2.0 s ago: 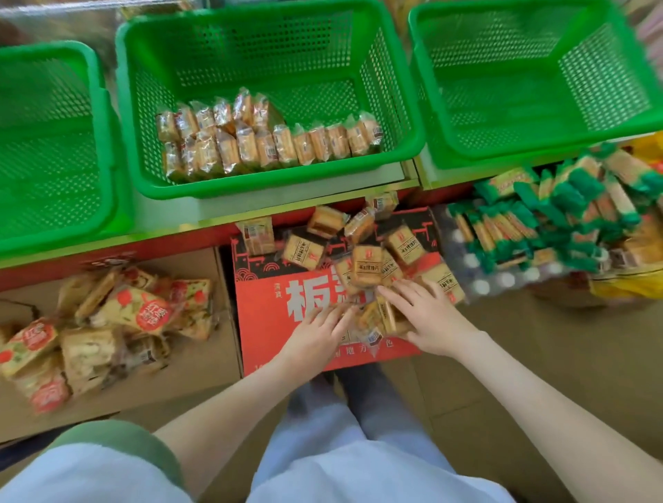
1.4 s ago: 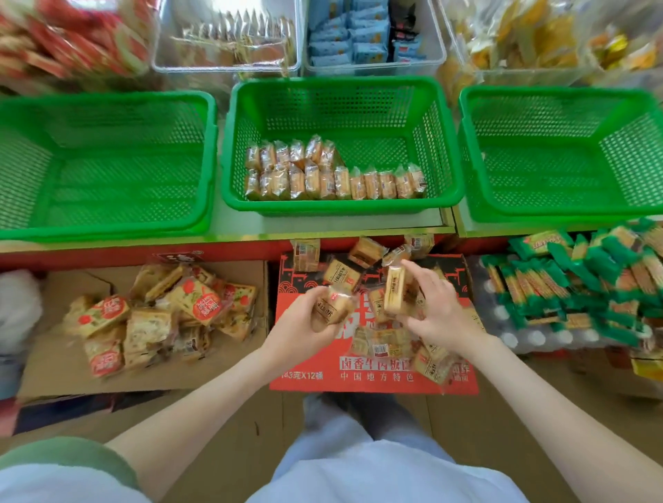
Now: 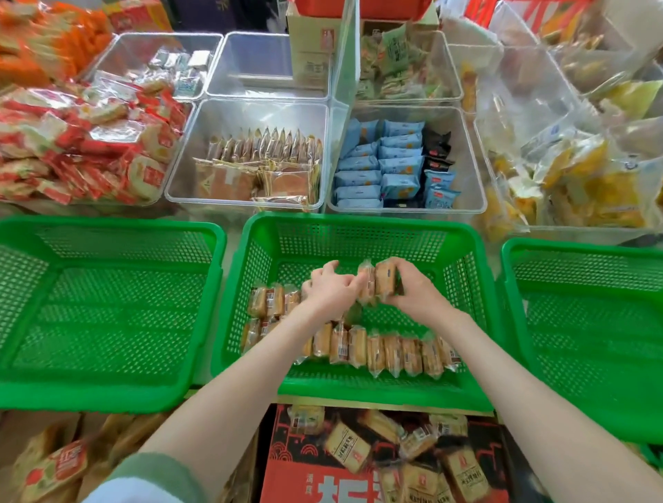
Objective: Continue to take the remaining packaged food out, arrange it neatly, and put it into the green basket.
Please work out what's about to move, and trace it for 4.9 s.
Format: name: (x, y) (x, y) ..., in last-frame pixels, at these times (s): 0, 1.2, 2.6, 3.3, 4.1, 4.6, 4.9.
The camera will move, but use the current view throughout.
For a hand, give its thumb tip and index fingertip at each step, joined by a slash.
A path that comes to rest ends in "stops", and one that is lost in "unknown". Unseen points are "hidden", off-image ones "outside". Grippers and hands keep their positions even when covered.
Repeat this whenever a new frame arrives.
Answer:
clear-wrapped biscuit pack: (366, 283) (356, 310) stops
clear-wrapped biscuit pack: (385, 280) (375, 317) stops
clear-wrapped biscuit pack: hidden hidden outside (398, 306) (390, 296) (396, 313) (396, 313)
clear-wrapped biscuit pack: hidden hidden outside (419, 306) (409, 310) (418, 318) (413, 321)
left hand: (367, 272)/(361, 284) (359, 327)/(350, 286) outside (396, 307)/(394, 300) (384, 336)/(389, 296) (386, 337)/(397, 305) (387, 337)/(397, 308)
right hand: (378, 300)/(381, 265) (364, 311)/(380, 279) outside (407, 341)/(414, 290) (393, 300)/(393, 282) (401, 297)/(401, 293) (399, 291)/(408, 294)

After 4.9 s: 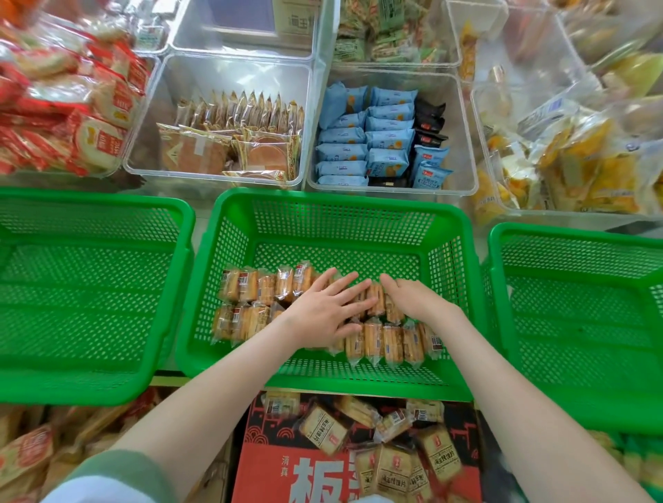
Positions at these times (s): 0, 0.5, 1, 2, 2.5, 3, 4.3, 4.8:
clear-wrapped biscuit pack: (394, 472) (394, 472) (409, 491) (389, 443) (427, 274) (405, 295) (410, 307) (410, 307)
clear-wrapped biscuit pack: hidden outside outside outside (471, 289) (422, 292) (427, 299) (427, 299)
left hand: (365, 324)/(377, 293) (375, 490)/(409, 451) outside (413, 488)/(397, 432) (451, 296)/(432, 246) (413, 302)/(411, 266) outside outside/(380, 484)
right hand: (380, 275)/(390, 278) (460, 459)/(461, 415) outside (445, 500)/(475, 430) (452, 300)/(464, 260) (410, 307)/(421, 267) outside outside/(450, 492)

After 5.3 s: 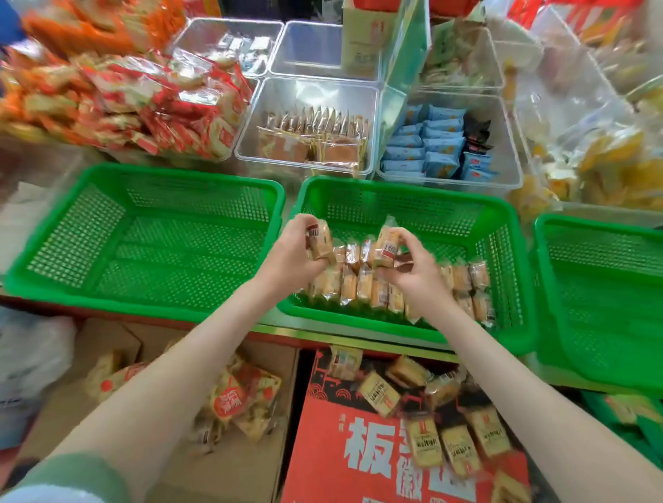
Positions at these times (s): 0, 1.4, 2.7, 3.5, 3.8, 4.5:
clear-wrapped biscuit pack: (320, 241) (312, 221) (315, 224) stops
clear-wrapped biscuit pack: (387, 245) (329, 222) stops
clear-wrapped biscuit pack: (424, 441) hidden (420, 435) (430, 420) (365, 255) (343, 228)
clear-wrapped biscuit pack: hidden hidden outside (472, 432) (392, 248) (357, 229)
left hand: (328, 259)/(320, 226) (320, 234)/(320, 210) (403, 466)/(458, 459) (438, 459)/(437, 396) (373, 281)/(369, 237) (350, 235)/(349, 204)
right hand: (374, 270)/(382, 232) (326, 220)/(336, 208) outside (458, 461)/(483, 406) (384, 275)/(400, 226) (349, 233)/(360, 212)

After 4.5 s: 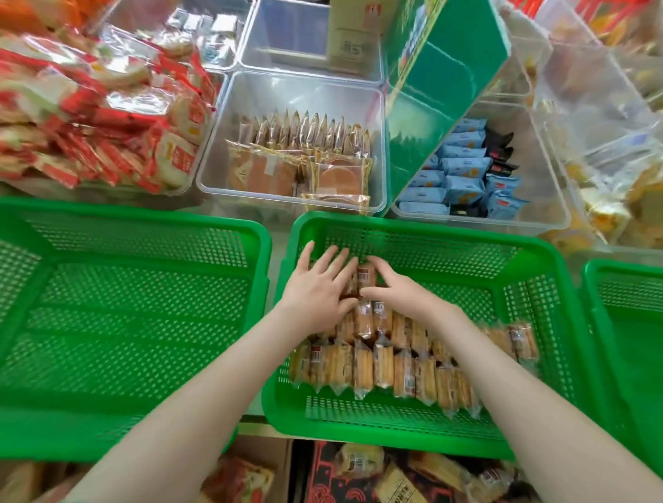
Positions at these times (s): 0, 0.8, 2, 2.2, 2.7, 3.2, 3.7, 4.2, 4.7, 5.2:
clear-wrapped biscuit pack: outside outside outside outside (426, 275) (398, 280) (390, 281) stops
clear-wrapped biscuit pack: outside outside outside (567, 482) (428, 257) (404, 281) (397, 286) (403, 279) stops
clear-wrapped biscuit pack: (481, 484) (481, 484) (481, 484) (481, 484) (481, 484) (481, 484) (481, 484) (481, 484) (480, 480) (467, 473)
left hand: (362, 294)/(357, 249) outside outside outside/(555, 477) (451, 272)/(426, 256) (400, 283)/(396, 238) (394, 296)/(385, 261) (454, 393)/(452, 347) outside/(487, 488) (467, 502)/(501, 482)
right hand: (358, 287)/(368, 254) outside/(591, 464) outside outside/(637, 481) (449, 271)/(440, 246) (414, 266)/(413, 270) (404, 278)/(405, 266) (469, 341)/(461, 305) outside outside/(537, 502)

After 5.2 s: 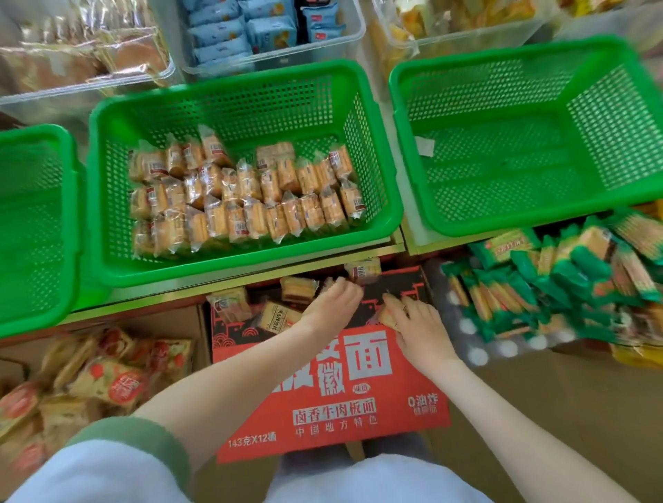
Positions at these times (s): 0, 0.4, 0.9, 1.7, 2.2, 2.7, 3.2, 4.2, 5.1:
clear-wrapped biscuit pack: (275, 155) (275, 155) (278, 161) (283, 171) (285, 172) (280, 166) (284, 147) (265, 147) (265, 147)
clear-wrapped biscuit pack: (334, 289) (349, 293) (232, 112) (229, 138) hidden hidden hidden (226, 148) (226, 148)
clear-wrapped biscuit pack: (393, 313) (392, 287) (264, 113) (248, 133) (244, 137) (243, 138) (251, 144) (244, 146) (244, 146)
clear-wrapped biscuit pack: (279, 318) (279, 318) (279, 318) (279, 318) (279, 318) (279, 318) (279, 318) hidden (237, 319)
clear-wrapped biscuit pack: (298, 289) (298, 289) (298, 289) (298, 289) (298, 289) (298, 289) (298, 289) (298, 289) (277, 296)
left hand: (330, 307)/(356, 286) (362, 320)/(348, 269) (246, 119)/(235, 98) (248, 153)/(243, 109) (241, 149)/(243, 127) (234, 150)/(238, 120) (253, 149)/(253, 121) (273, 344)/(291, 317) (253, 333)/(213, 283)
right hand: (399, 327)/(388, 292) (378, 316)/(397, 261) (252, 141)/(248, 86) (268, 160)/(257, 135) (284, 165)/(282, 150) (277, 159)/(276, 148) (263, 135)/(284, 130) (329, 319)/(315, 288) (281, 301)/(279, 274)

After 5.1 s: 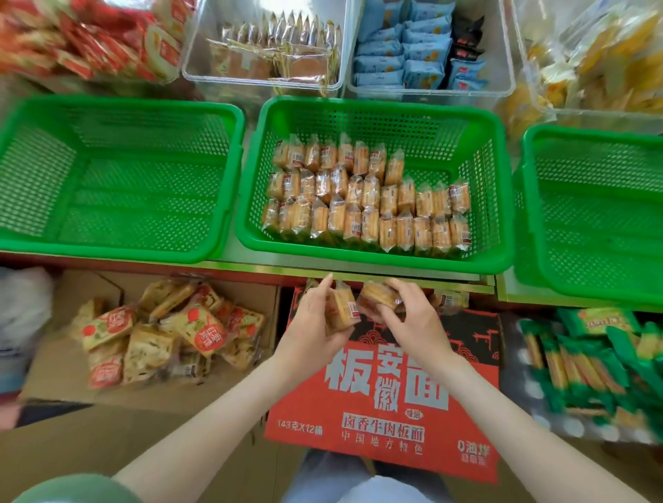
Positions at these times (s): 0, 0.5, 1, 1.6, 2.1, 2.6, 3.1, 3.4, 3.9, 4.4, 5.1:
clear-wrapped biscuit pack: (342, 307) (424, 150) (408, 168) stops
clear-wrapped biscuit pack: (378, 299) (459, 153) (425, 169) stops
clear-wrapped biscuit pack: (318, 301) (318, 301) (318, 301) (318, 301) (318, 301) (332, 302) (394, 283) (432, 209) (461, 137) (439, 166) (466, 172)
clear-wrapped biscuit pack: (450, 301) (450, 301) (450, 301) (450, 301) (450, 301) (433, 309) (424, 285) (470, 218) (486, 134) (454, 164) hidden
left hand: (351, 324)/(331, 270) (426, 170)/(428, 122) (411, 175)/(406, 142) (400, 200)/(400, 178) (325, 313)/(294, 287) (353, 305)/(325, 279) (416, 281)/(404, 238) (466, 228)/(453, 170) (415, 184)/(410, 148) (409, 190)/(405, 156) (433, 211)/(427, 169)
right hand: (381, 304)/(383, 279) (445, 167)/(465, 147) (428, 162)/(431, 147) (434, 199)/(432, 170) (441, 326)/(482, 307) (413, 310)/(446, 298) (405, 306)/(413, 256) (427, 255)/(444, 189) (458, 154)/(473, 121) (432, 162)/(439, 144) (452, 202)/(465, 164)

